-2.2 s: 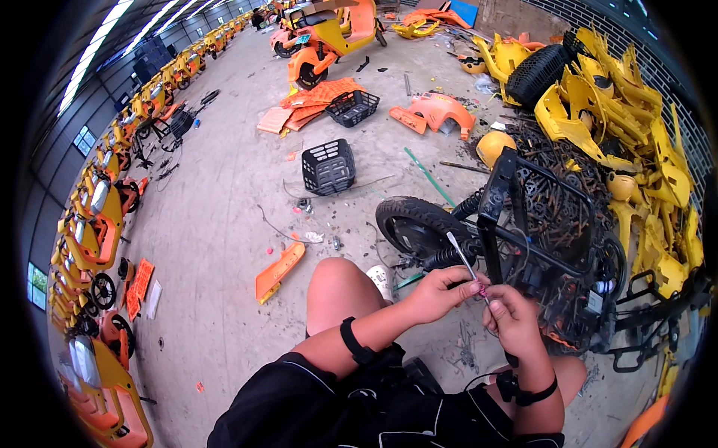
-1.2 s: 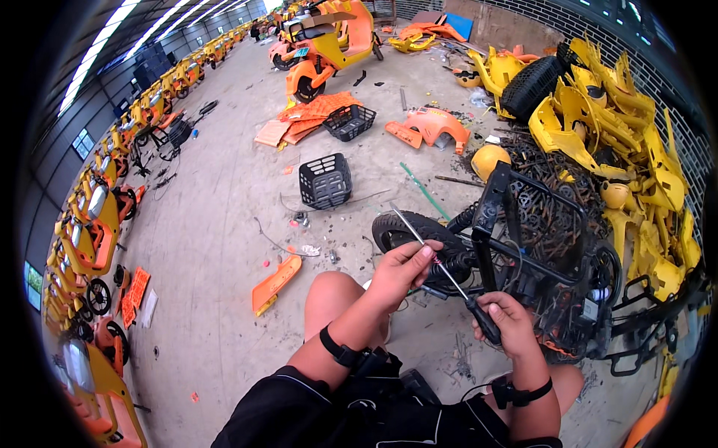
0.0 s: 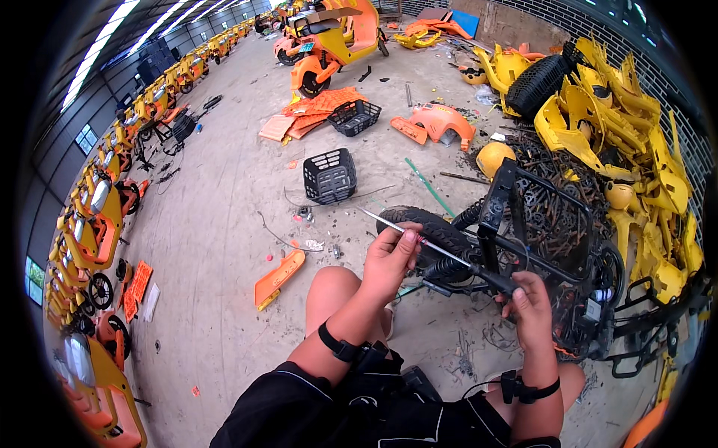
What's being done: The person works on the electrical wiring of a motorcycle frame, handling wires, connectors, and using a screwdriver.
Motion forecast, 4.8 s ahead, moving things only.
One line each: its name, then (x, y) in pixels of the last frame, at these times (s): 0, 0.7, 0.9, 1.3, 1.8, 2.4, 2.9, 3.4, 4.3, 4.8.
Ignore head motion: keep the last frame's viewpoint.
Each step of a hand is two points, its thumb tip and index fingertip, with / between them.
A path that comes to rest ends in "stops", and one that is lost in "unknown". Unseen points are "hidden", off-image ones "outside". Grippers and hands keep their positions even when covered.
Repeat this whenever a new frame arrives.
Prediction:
left hand: (411, 231)/(419, 229) (413, 229)/(421, 228) (416, 235)/(423, 233) (419, 237)/(424, 231) (417, 237)/(419, 236) (422, 242)/(424, 238) (418, 241)/(423, 225) (418, 246)/(419, 237) (418, 237)/(423, 228) (422, 242)/(423, 235)
right hand: (518, 287)/(515, 279) (522, 287)/(516, 279) (530, 286)/(519, 282) (520, 294)/(520, 279) (513, 301)/(518, 282) (519, 297)/(519, 282) (528, 292)/(516, 290) (506, 310)/(514, 287) (517, 304)/(510, 294) (493, 315)/(503, 294)

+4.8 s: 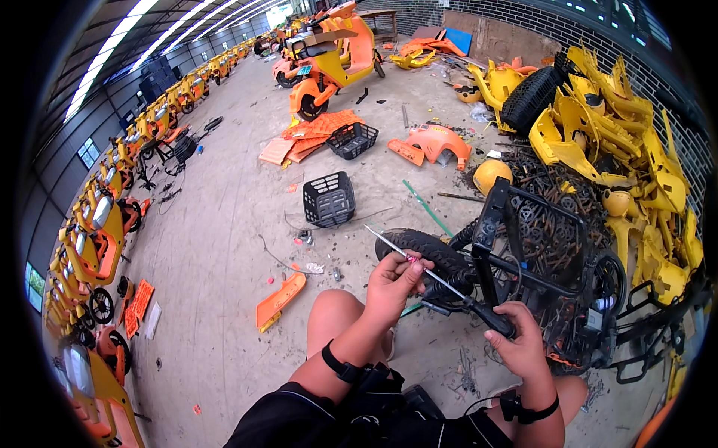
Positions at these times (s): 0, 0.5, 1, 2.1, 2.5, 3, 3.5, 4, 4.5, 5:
long flathead screwdriver with black handle: (443, 282) (441, 286) (444, 284) (447, 288) (451, 291) (448, 288) (445, 291) (445, 293) (449, 293) (451, 302)
thin pink wire with grey sheath: (413, 260) (412, 260) (419, 263) (429, 268) (432, 269) (434, 273) (431, 273) (432, 276) (438, 277) (440, 285)
left hand: (417, 264)/(418, 258) (417, 266)/(417, 260) (422, 269)/(424, 256) (431, 273)/(432, 257) (434, 278)/(433, 254) (439, 285)/(436, 260) (438, 284)/(431, 253) (437, 287)/(433, 260) (444, 291)/(439, 262) (444, 300)/(448, 283)
right hand: (489, 332)/(499, 311) (482, 337)/(494, 313) (506, 321)/(500, 316) (483, 334)/(487, 320) (477, 339)/(483, 320) (480, 334)/(484, 317) (470, 340)/(479, 322) (469, 341)/(474, 321) (470, 345)/(475, 324) (469, 357)/(473, 333)

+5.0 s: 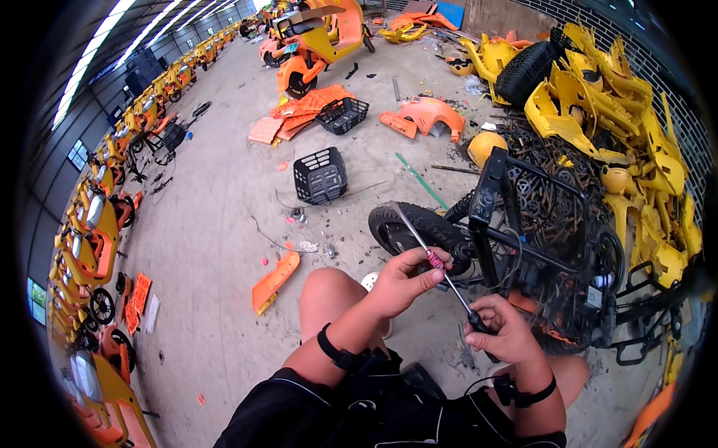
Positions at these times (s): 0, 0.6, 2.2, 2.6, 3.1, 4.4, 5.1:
long flathead screwdriver with black handle: (447, 279) (451, 273) (460, 286) (464, 286) (463, 289) (494, 302) (498, 306)
thin pink wire with grey sheath: (435, 261) (441, 261) (454, 277) (458, 278) (458, 280) (480, 303) (491, 293)
left hand: (440, 277)/(444, 259) (450, 280)/(449, 259) (459, 293)/(463, 276) (458, 295)/(461, 283) (458, 294)/(461, 284) (466, 313)/(461, 313) (471, 299)/(480, 311)
right hand: (468, 337)/(471, 311) (470, 318)/(477, 298) (476, 315)/(478, 306) (477, 316)/(478, 307) (474, 315)/(474, 307) (496, 280)/(487, 286) (507, 280)/(493, 281)

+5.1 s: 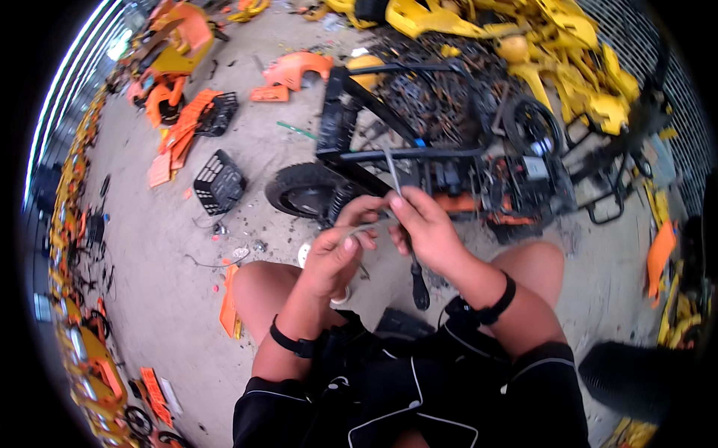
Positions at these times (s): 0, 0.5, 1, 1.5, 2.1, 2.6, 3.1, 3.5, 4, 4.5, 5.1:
long flathead screwdriver with black handle: (406, 230) (378, 228) (361, 235) (351, 235) (353, 248) (453, 250) (441, 212) (429, 204) (416, 202) (403, 212) (398, 213)
thin pink wire with grey sheath: (384, 222) (367, 218) (349, 223) (345, 223) (349, 238) (435, 245) (425, 203) (411, 202) (405, 199) (401, 208) (393, 203)
left hand: (355, 243)/(375, 249) (326, 180)/(348, 188) (320, 181)/(327, 194) (324, 181)/(329, 193) (325, 186)/(331, 202) (241, 175)/(258, 180) (361, 209)/(354, 222) (397, 232)/(395, 216) (374, 211)/(367, 186) (378, 219)/(379, 208) (367, 216)/(366, 208)
right hand: (401, 198)/(389, 205) (387, 204)/(379, 216) (348, 230)/(355, 241) (339, 232)/(352, 238) (346, 251)/(362, 254) (457, 236)/(451, 250) (461, 170)/(452, 209) (445, 168)/(437, 206) (424, 167)/(417, 201) (409, 185)/(395, 211) (405, 187)/(386, 201)

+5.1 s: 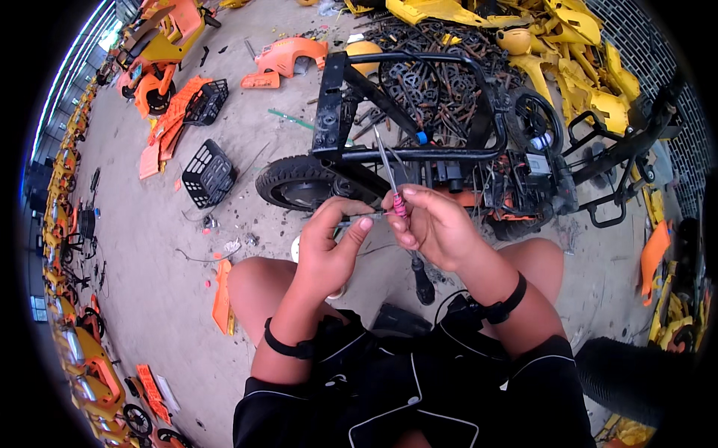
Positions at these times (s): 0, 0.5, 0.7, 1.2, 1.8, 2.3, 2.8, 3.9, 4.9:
long flathead screwdriver with black handle: (403, 218) (403, 215) (399, 221) (404, 223) (396, 225) (391, 207) (390, 200) (374, 236) (389, 238)
thin pink wire with grey sheath: (397, 207) (394, 206) (387, 206) (379, 216) (305, 208) (286, 212) (281, 274) (231, 321) (228, 329)
left hand: (369, 221)/(367, 211) (345, 207)/(351, 205) (346, 210)/(352, 207) (327, 230)/(329, 218) (204, 210)/(223, 203) (164, 250)/(174, 239) (170, 391)/(173, 357) (120, 389)/(128, 377) (111, 399)/(117, 389)
right hand: (411, 190)/(389, 205) (396, 218)/(381, 203) (387, 216)/(377, 210) (379, 215)/(379, 229) (382, 237)/(400, 251) (379, 215)/(397, 226) (381, 211)/(397, 215) (379, 233)/(388, 233) (397, 235)/(393, 234)

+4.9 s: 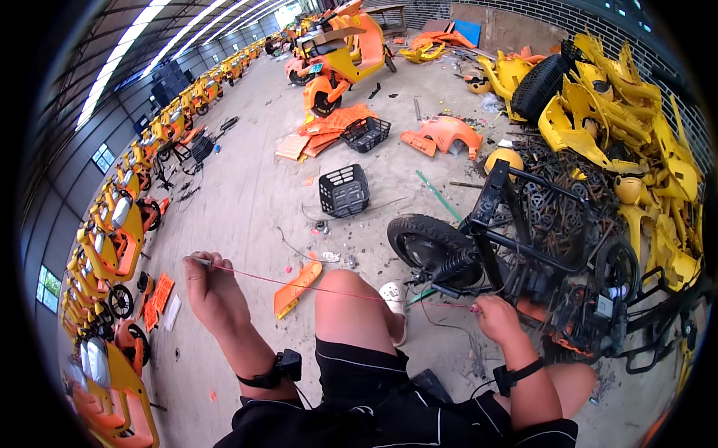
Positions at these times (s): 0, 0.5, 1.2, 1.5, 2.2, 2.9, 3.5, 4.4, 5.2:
long flathead screwdriver with black handle: (476, 308) (484, 308) (483, 326) (482, 328) (483, 325) (478, 293) (482, 279) (468, 280) (471, 284)
thin pink wire with grey sheath: (342, 293) (334, 286) (326, 292) (316, 298) (316, 305) (447, 276) (455, 257) (440, 261) (440, 266)
left hand: (185, 260)/(202, 259) (162, 253)/(177, 252) (146, 229)/(160, 225) (128, 221)/(143, 216) (100, 244)/(112, 235) (219, 209)/(228, 201) (414, 232)/(411, 227) (446, 264)/(442, 269) (428, 257)/(429, 262)
right hand: (482, 309)/(480, 306) (489, 311)/(485, 307) (486, 327)/(483, 324) (484, 332)/(482, 331) (483, 330)/(481, 329) (489, 307)/(490, 306) (496, 296)/(498, 294) (483, 291)/(489, 291) (484, 297)/(492, 295)

